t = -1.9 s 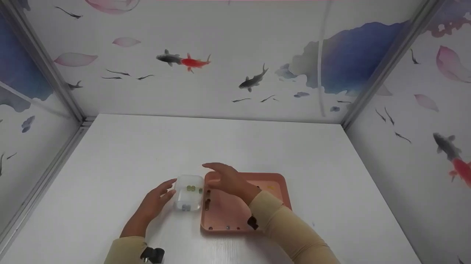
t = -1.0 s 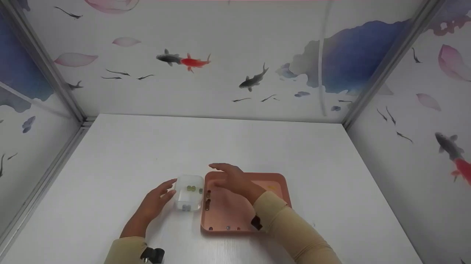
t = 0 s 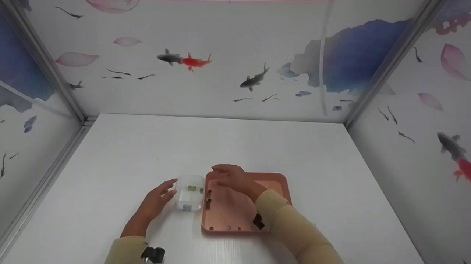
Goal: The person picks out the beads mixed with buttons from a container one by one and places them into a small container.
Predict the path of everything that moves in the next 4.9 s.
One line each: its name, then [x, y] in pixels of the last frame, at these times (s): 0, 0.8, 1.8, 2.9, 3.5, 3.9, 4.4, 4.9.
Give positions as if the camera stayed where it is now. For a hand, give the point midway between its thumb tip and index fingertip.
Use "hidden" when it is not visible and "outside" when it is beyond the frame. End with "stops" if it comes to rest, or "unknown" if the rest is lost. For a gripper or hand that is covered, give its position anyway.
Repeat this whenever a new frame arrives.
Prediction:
right hand: [217, 175] [215, 178] [215, 181] [213, 188] stops

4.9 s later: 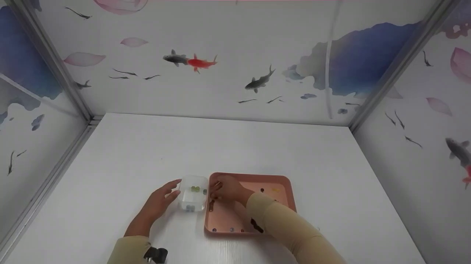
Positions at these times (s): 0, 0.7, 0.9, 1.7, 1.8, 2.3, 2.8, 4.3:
green glass bead: [213, 194] [214, 191] [214, 189] [216, 182] [216, 182] [216, 179] [213, 177] [199, 177]
right hand: [214, 190] [217, 186] [218, 185] [220, 178] [220, 177] [219, 173] [217, 171] [202, 174]

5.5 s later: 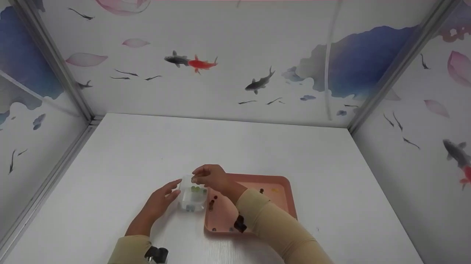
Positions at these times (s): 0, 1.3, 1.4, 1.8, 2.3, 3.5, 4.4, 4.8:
green glass bead: [194, 180] [204, 194] stops
right hand: [197, 177] [198, 175] [198, 174] [201, 173] [205, 173] [214, 172] [219, 173] [221, 175]

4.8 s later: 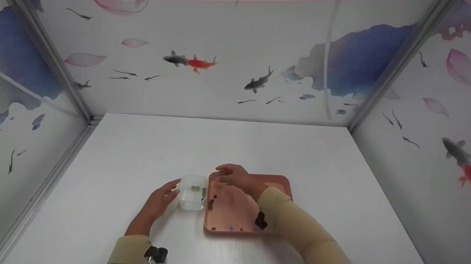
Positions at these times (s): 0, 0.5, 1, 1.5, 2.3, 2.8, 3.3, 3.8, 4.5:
right hand: [220, 174] [219, 178] [219, 183] [216, 188] [216, 195] [215, 198] stops

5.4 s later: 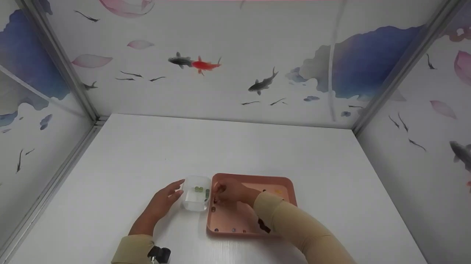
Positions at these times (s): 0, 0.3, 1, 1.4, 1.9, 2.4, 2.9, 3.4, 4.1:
dark glass bead: [216, 196] [217, 192] [219, 184] [219, 180] [216, 174] [213, 172] [209, 171] [205, 172] [199, 177]
right hand: [219, 196] [220, 192] [222, 181] [224, 175] [221, 170] [219, 168] [215, 168] [211, 169] [205, 174]

